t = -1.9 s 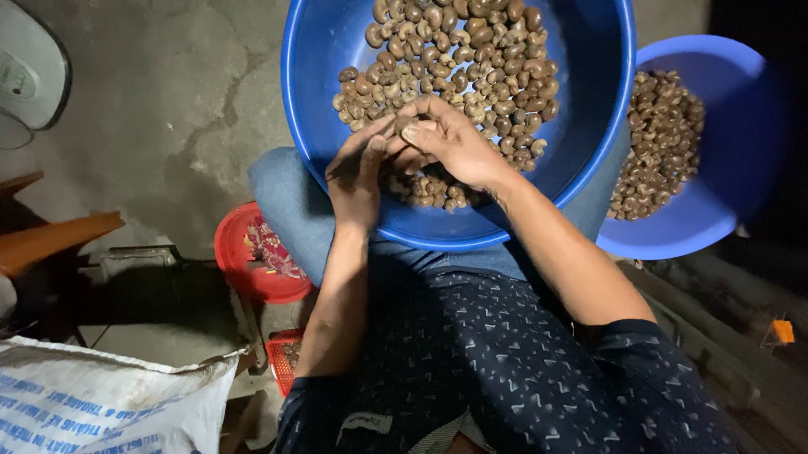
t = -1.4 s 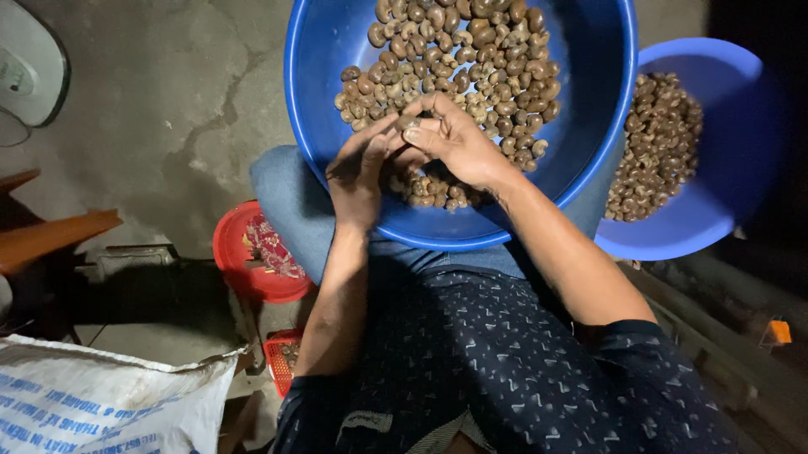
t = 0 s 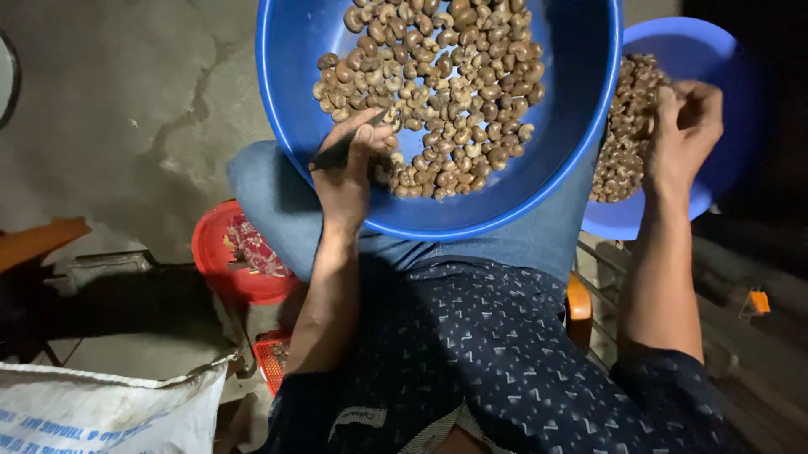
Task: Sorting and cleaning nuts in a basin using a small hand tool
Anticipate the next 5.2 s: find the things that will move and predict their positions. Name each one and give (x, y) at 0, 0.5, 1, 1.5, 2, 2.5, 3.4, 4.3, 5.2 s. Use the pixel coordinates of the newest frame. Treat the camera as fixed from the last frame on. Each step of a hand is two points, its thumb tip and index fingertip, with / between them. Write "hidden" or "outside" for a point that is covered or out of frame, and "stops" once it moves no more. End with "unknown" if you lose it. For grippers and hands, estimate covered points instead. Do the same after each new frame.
left hand: (368, 131)/(372, 113) (367, 132)/(372, 112) (373, 138)/(375, 118) (371, 139)/(376, 117) (380, 141)/(386, 121) (379, 140)/(384, 121) (378, 135)/(383, 119) (364, 138)/(365, 121) (348, 131)/(349, 104)
right hand: (664, 93)/(678, 89) (567, 91)/(573, 72) (491, 102)/(500, 91) (409, 118)/(409, 103) (403, 129)/(400, 106) (401, 133)/(402, 113) (401, 124)/(392, 112) (419, 118)/(400, 93) (521, 54)/(530, 25)

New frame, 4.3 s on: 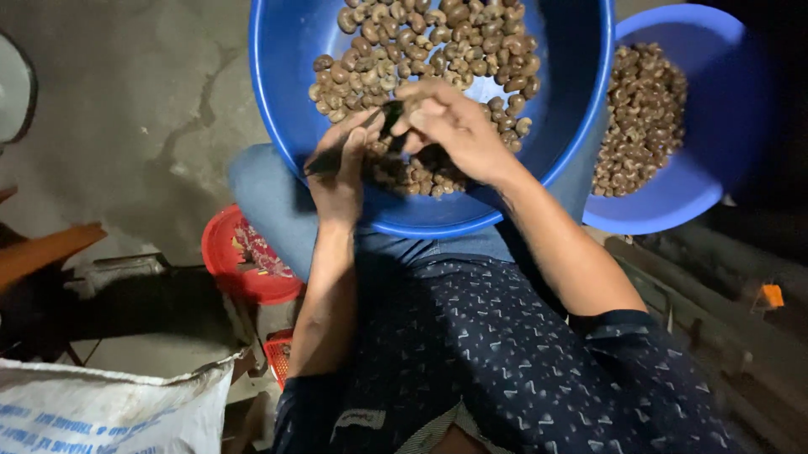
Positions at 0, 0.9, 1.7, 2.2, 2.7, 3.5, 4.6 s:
small dark knife: (338, 150) (330, 144) (330, 145) (344, 139) (350, 137) (335, 111) (337, 134)
brown cashew nut: hidden hidden hidden (382, 100) (386, 91) (360, 73) (373, 95)
left hand: (361, 136)/(363, 119) (344, 129)/(346, 102) (338, 132)/(349, 105) (354, 122)/(363, 96) (362, 125)/(370, 103) (339, 102)/(340, 78) (345, 120)/(352, 95)
right hand: (416, 114)/(397, 90) (518, 46)/(526, 16) (403, 78)/(378, 35) (390, 104)/(390, 94) (391, 98)/(391, 92) (373, 77)/(359, 90) (382, 95)/(377, 93)

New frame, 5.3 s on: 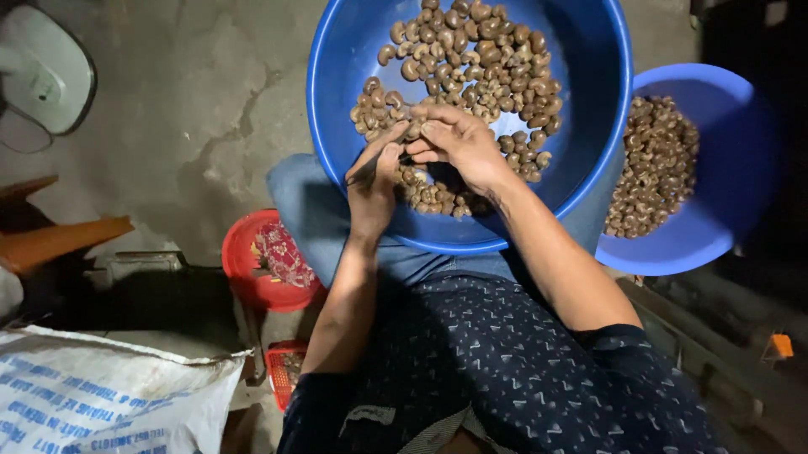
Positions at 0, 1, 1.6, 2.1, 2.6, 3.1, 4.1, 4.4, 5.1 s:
small dark knife: (375, 158) (367, 159) (356, 158) (356, 158) (364, 156) (378, 159) stops
left hand: (392, 145)/(399, 125) (367, 148)/(390, 133) (361, 149)/(370, 127) (361, 148)/(370, 125) (375, 147)/(381, 124) (395, 147)/(402, 126) (390, 142)/(399, 123) (386, 144)/(397, 128) (397, 145)/(405, 131)
right hand: (427, 126)/(417, 109) (679, 128)/(689, 115) (417, 133)/(404, 120) (414, 100)/(401, 80) (418, 110)/(405, 92) (426, 136)/(416, 116) (424, 145)/(419, 113) (423, 150)/(420, 115) (430, 150)/(424, 116)

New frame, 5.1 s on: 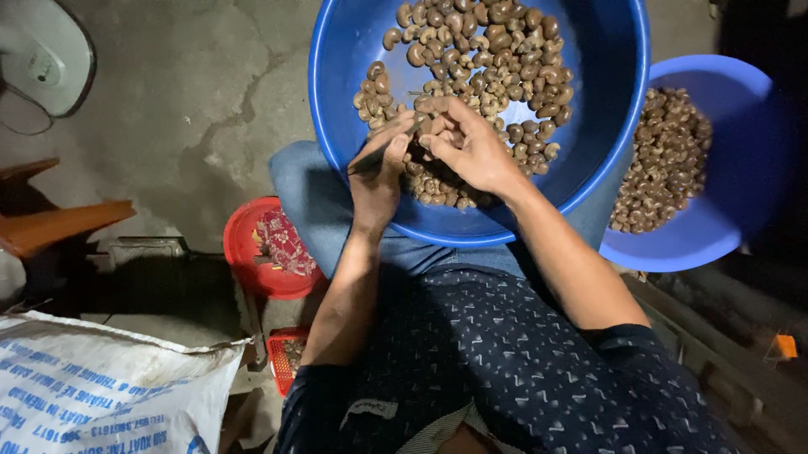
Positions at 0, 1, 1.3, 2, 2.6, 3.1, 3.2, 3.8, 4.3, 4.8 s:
small dark knife: (379, 151) (381, 155) (380, 155) (379, 152) (386, 153) (389, 158) (387, 161) (376, 157) (400, 130) (409, 124)
left hand: (402, 135)/(411, 120) (408, 138)/(416, 123) (405, 141)/(415, 127) (395, 137)/(406, 121) (406, 144)/(416, 129) (408, 149)/(417, 131) (407, 152)/(415, 136) (389, 143)/(393, 123) (414, 127)/(426, 108) (430, 124)/(440, 103)
right hand: (434, 141)/(429, 105) (431, 135)/(420, 109) (434, 135)/(421, 103) (445, 132)/(435, 104) (707, 119)/(739, 90) (478, 72)/(462, 53) (450, 72)/(435, 49) (417, 88)/(427, 71) (437, 122)/(431, 119) (450, 118)/(442, 105)

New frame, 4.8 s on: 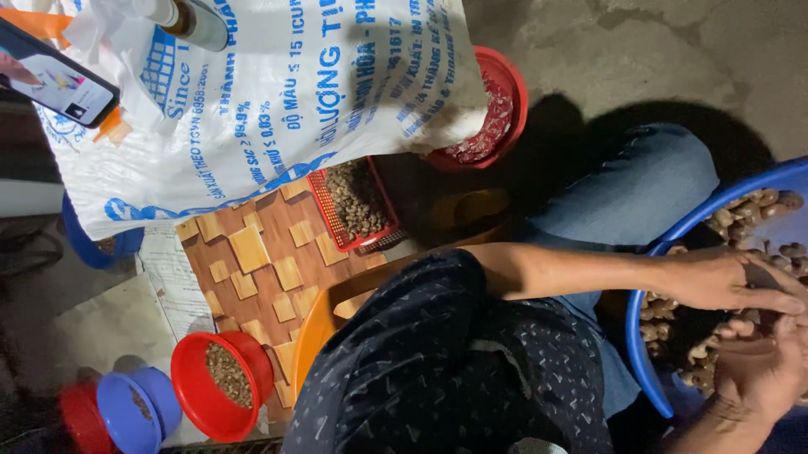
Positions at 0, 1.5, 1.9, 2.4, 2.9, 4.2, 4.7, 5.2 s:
small dark knife: (765, 276) (753, 268) (764, 297) (780, 305) (777, 287) (768, 288) (785, 293) (788, 296)
brown cashew nut: hidden hidden hidden (803, 336) outside hidden hidden hidden
left hand: (785, 310)/(806, 311) (767, 295)/(782, 299) (789, 328)/(791, 324) outside (807, 316)/outside (794, 317)/(797, 311) outside outside
right hand: (790, 327)/(786, 303) (771, 315)/(780, 300) (760, 332)/(803, 320) (773, 328)/outside outside outside (787, 328)/outside (802, 332)/outside

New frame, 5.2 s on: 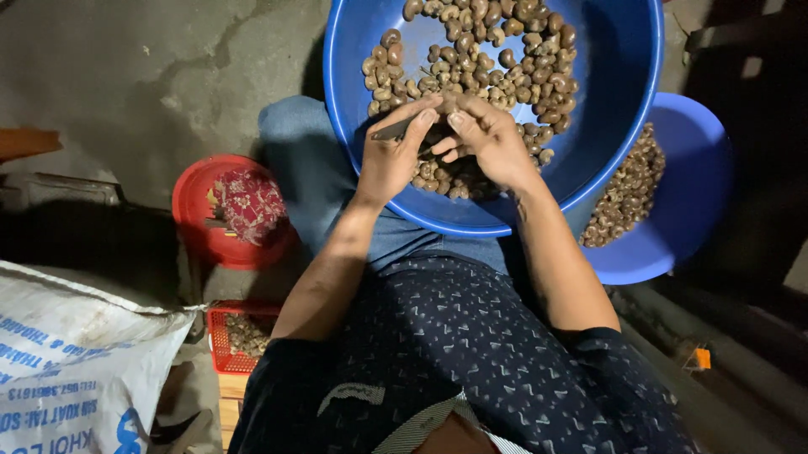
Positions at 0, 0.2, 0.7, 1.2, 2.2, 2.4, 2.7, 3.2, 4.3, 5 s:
small dark knife: (401, 127) (398, 129) (396, 125) (393, 127) (399, 124) (406, 127) (405, 128) (402, 125) (378, 103) (368, 100)
brown cashew nut: (449, 107) (452, 108) (453, 109) (451, 108) (451, 112) (455, 112) (455, 114) (563, 95) hidden hidden
left hand: (429, 115)/(438, 101) (431, 115)/(441, 102) (424, 112)/(437, 98) (427, 114)/(440, 104) (426, 111)/(438, 102) (432, 126)/(445, 111) (433, 126)/(446, 113) (428, 118)/(439, 105) (379, 99)/(391, 71) (367, 97)/(374, 64)
right hand: (455, 115)/(444, 97) (458, 112)/(448, 92) (458, 117)/(449, 93) (457, 117)/(447, 94) (452, 119)/(452, 97) (450, 129)/(456, 90) (452, 130)/(454, 96) (559, 104)/(571, 75) (426, 158)/(411, 152) (422, 91)/(415, 75)

